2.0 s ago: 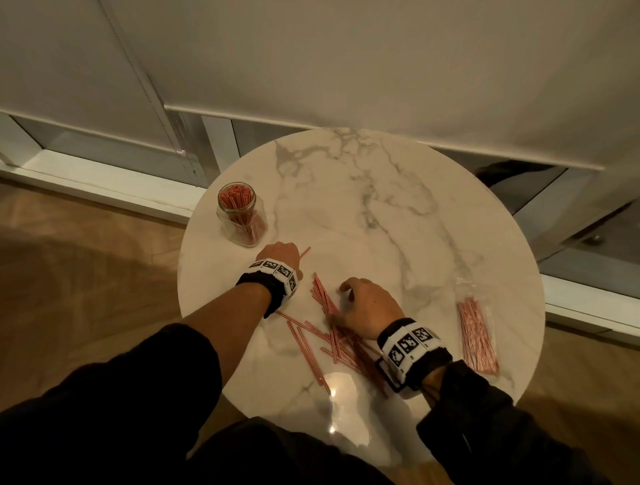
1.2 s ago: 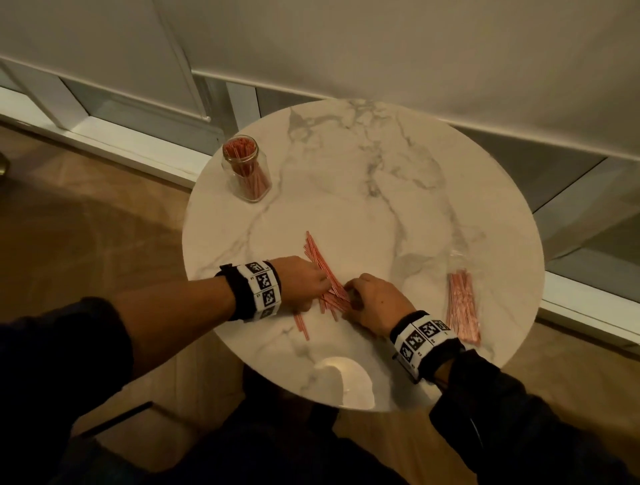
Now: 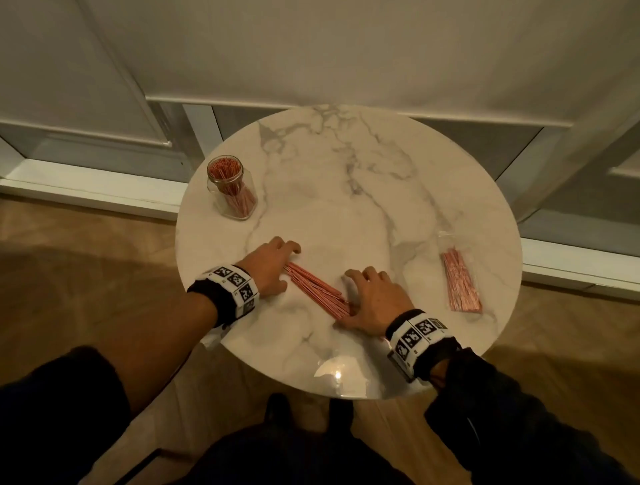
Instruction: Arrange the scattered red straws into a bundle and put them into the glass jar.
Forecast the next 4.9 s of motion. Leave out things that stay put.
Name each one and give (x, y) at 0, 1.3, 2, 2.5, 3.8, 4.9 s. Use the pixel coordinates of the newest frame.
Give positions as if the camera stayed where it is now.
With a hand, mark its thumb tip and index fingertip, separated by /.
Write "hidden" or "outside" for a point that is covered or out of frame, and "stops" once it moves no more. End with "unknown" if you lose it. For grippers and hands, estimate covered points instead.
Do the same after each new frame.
bundle of red straws: (317, 290) (325, 296) (325, 296) (323, 302) (327, 310) (332, 297)
left hand: (284, 285)/(296, 255) (284, 271)/(304, 260) (296, 285)/(309, 266) (310, 308)/(321, 290) (319, 309)/(315, 300) (318, 305)/(311, 298)
right hand: (334, 323)/(347, 274) (335, 322)/(356, 286) (320, 328)/(357, 276) (332, 301)/(338, 295) (333, 311)/(333, 314) (364, 262)/(360, 287)

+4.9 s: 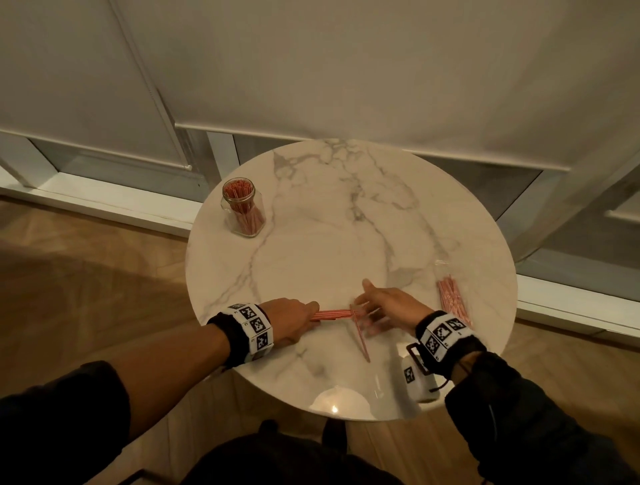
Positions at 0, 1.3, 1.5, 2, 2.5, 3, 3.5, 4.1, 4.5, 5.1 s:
bundle of red straws: (328, 315) (340, 303) (340, 309) (335, 306) (344, 300) (346, 290) (350, 282) (330, 279) (303, 266) hidden
left hand: (314, 321)/(307, 314) (336, 310)/(323, 314) (337, 313)/(328, 302) (332, 307)/(323, 295) (330, 294)/(320, 288) (333, 294)/(338, 268) (344, 263)/(336, 252) (325, 279)/(326, 275) (286, 276)/(284, 253) unknown
right hand: (360, 282)/(355, 306) (373, 268)/(362, 277) (335, 292)/(335, 303) (334, 293)/(331, 297) (346, 280)/(340, 291) (353, 282)/(349, 286) (358, 272)/(354, 276) (339, 273)/(331, 278) (316, 260)/(312, 262) unknown

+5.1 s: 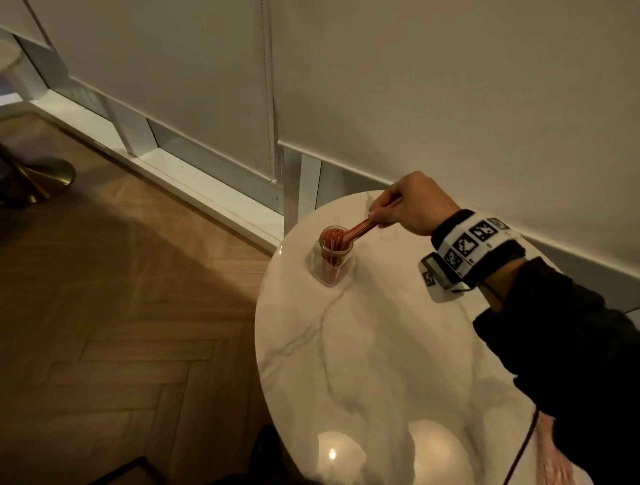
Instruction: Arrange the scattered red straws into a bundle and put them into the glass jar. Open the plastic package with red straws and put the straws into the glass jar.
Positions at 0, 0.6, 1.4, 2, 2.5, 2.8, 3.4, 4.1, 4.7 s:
clear plastic package: (550, 450) (550, 450) (550, 450) (550, 450) (550, 450) (550, 450) (560, 458) outside outside
bundle of red straws: (551, 455) (551, 455) (551, 455) (551, 455) (551, 455) (551, 455) (555, 462) outside outside

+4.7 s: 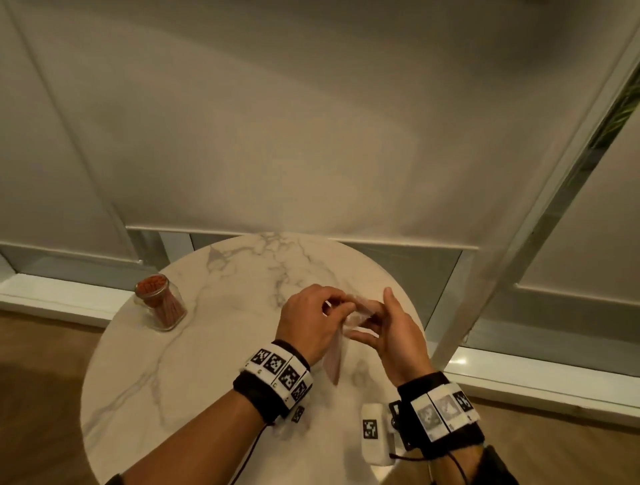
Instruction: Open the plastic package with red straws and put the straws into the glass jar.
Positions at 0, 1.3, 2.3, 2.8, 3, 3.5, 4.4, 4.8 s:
clear plastic package: (339, 342) (321, 325) (241, 297) (206, 275) (184, 276) (162, 281) (66, 308) (71, 289)
bundle of red straws: (335, 356) (322, 323) (248, 303) (215, 283) (188, 280) (151, 275) (49, 293) (56, 278)
left hand: (354, 302)/(350, 297) (315, 313)/(325, 309) (242, 300)/(256, 292) (231, 293)/(237, 273) (219, 298)/(223, 278) (208, 307)/(211, 290) (114, 322)/(124, 311) (131, 309)/(140, 308)
right hand: (382, 291)/(348, 302) (311, 361)/(320, 307) (267, 295)/(261, 322) (246, 296)/(243, 316) (236, 300)/(234, 320) (218, 304)/(207, 316) (140, 316)/(135, 334) (148, 306)/(143, 320)

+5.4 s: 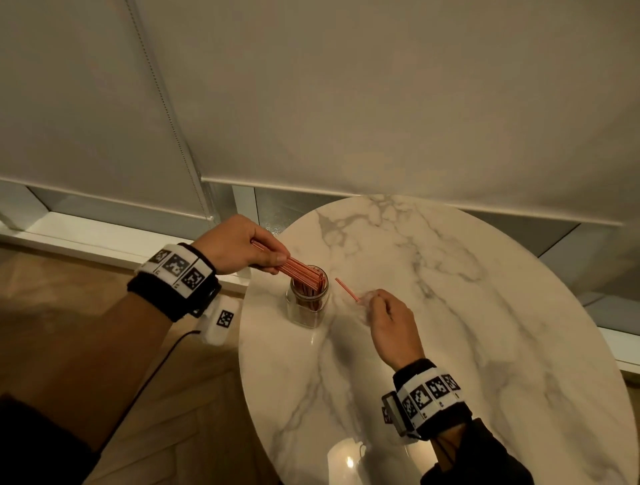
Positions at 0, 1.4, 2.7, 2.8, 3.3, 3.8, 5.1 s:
clear plastic package: (367, 305) (354, 284) (360, 299) (360, 299) (372, 306) (397, 320) (611, 397)
bundle of red straws: (292, 267) (310, 265) hidden hidden hidden hidden hidden
left hand: (284, 261)/(290, 255) (317, 250)/(319, 250) (320, 285)/(321, 253) (329, 296)/(322, 253) (328, 304)/(325, 270) (334, 308)/(327, 271) (603, 370)/(594, 389)
right hand: (376, 298)/(357, 308) (354, 276)/(345, 282) (365, 290)/(355, 298) (365, 290)/(355, 299) (380, 295)/(368, 307) (404, 307)/(389, 318) (637, 401)/(624, 408)

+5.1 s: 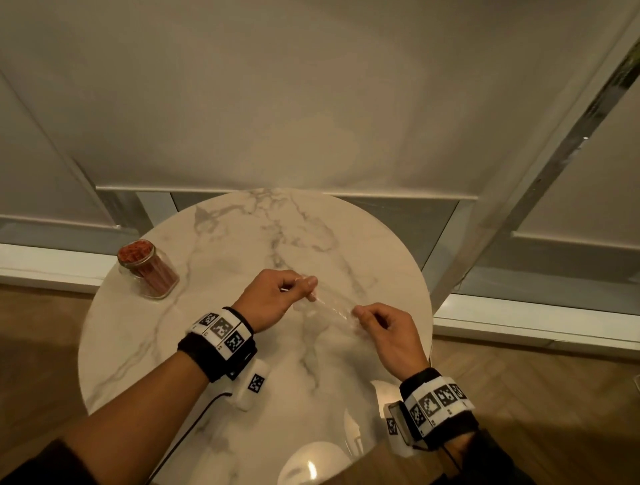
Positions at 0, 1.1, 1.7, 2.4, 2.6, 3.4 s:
clear plastic package: (333, 304) (341, 318) (338, 307) (349, 303) (347, 287) (356, 332)
left hand: (314, 280)/(316, 298) (315, 332)/(312, 323) (308, 313)/(313, 309) (308, 288)/(308, 294) (361, 322)/(355, 335) (333, 365)/(334, 367)
right hand: (358, 307)/(353, 315) (383, 313)/(379, 316) (378, 316)/(377, 307) (394, 313)/(391, 311) (382, 314)/(380, 311) (367, 307)/(371, 310)

